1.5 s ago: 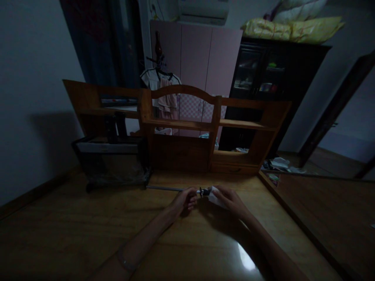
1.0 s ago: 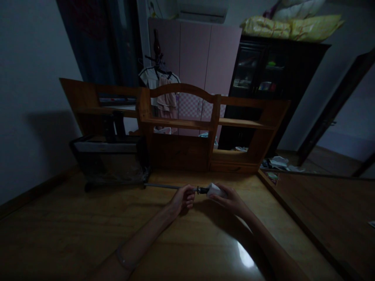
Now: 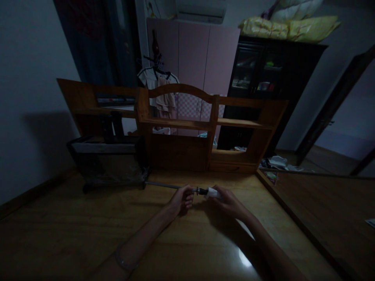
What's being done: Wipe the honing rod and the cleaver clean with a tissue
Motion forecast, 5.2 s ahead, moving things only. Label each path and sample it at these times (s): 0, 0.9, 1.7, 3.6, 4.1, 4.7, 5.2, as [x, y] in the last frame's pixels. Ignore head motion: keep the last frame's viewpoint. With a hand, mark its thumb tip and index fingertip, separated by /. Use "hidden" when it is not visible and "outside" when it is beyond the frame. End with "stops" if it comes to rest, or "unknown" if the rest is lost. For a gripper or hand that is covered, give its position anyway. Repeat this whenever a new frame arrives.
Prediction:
white tissue: [213, 193] [219, 196] [225, 180] [220, 191] [215, 198] [205, 197] [198, 196]
right hand: [213, 198]/[212, 194] [220, 187]/[219, 197] [226, 183]/[224, 176] [224, 182]/[222, 188] [216, 189]/[212, 197] [209, 198]/[202, 193] [204, 202]/[197, 191]

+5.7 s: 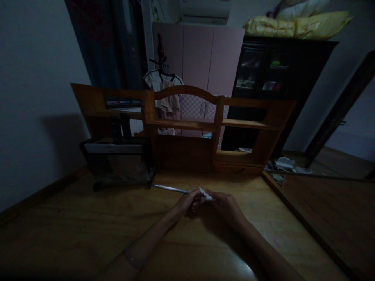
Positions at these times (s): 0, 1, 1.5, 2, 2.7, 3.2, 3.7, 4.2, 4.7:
honing rod with black handle: [192, 194] [194, 194] [195, 195] [198, 196] [205, 198] [198, 187] [199, 191] [199, 191] [196, 189]
white tissue: [206, 195] [207, 202] [206, 204] [211, 200] [223, 186] [217, 197] [215, 202] [216, 201] hidden
right hand: [213, 202]/[206, 191] [215, 207]/[205, 199] [214, 206]/[206, 201] [214, 197]/[209, 197] [222, 185]/[219, 188] [220, 186]/[213, 189] [213, 194]/[210, 196] [213, 196]/[215, 203] unknown

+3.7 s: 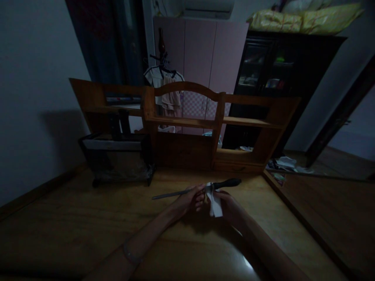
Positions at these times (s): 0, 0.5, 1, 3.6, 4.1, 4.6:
honing rod with black handle: [198, 189] [198, 190] [195, 187] [201, 199] [201, 198] [199, 194]
white tissue: [214, 201] [215, 200] hidden [224, 188] [225, 191] [224, 186]
left hand: [204, 185]/[202, 193] [204, 186]/[201, 195] [198, 184]/[190, 194] [205, 195]/[193, 201] [204, 194]/[193, 201] [203, 190]/[192, 197]
right hand: [213, 193]/[209, 194] [212, 194]/[214, 201] unknown

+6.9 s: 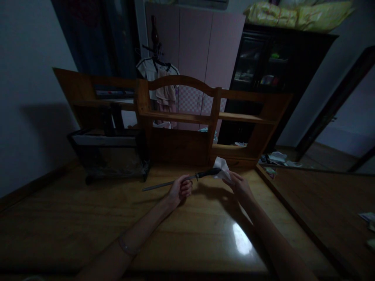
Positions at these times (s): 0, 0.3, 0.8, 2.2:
honing rod with black handle: [185, 180] [186, 180] [192, 192] [201, 207]
white tissue: [222, 169] [219, 170] [219, 174] [216, 185]
left hand: [190, 175]/[183, 185] [191, 176]/[184, 186] [203, 184]/[201, 191] [207, 195]/[205, 195]
right hand: [229, 173]/[225, 173] [225, 175]/[221, 174] [224, 174]/[218, 174] [220, 177]/[215, 179]

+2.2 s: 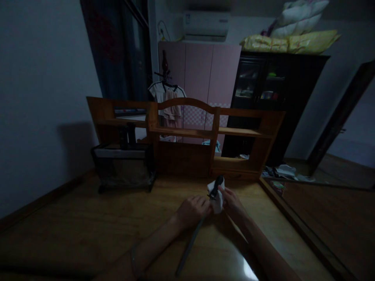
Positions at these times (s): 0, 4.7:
left hand: [207, 207]/[206, 207] [109, 161]/[118, 142]

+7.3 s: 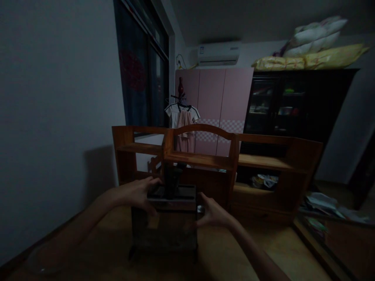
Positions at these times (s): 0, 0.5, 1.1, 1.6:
white tissue: [201, 210] [311, 249] [325, 249] hidden
black and steel knife rack: [165, 222] [248, 223] [262, 223] [280, 224]
right hand: [195, 228]/[193, 197] [285, 240]/[271, 201] [302, 238]/[283, 205] unknown

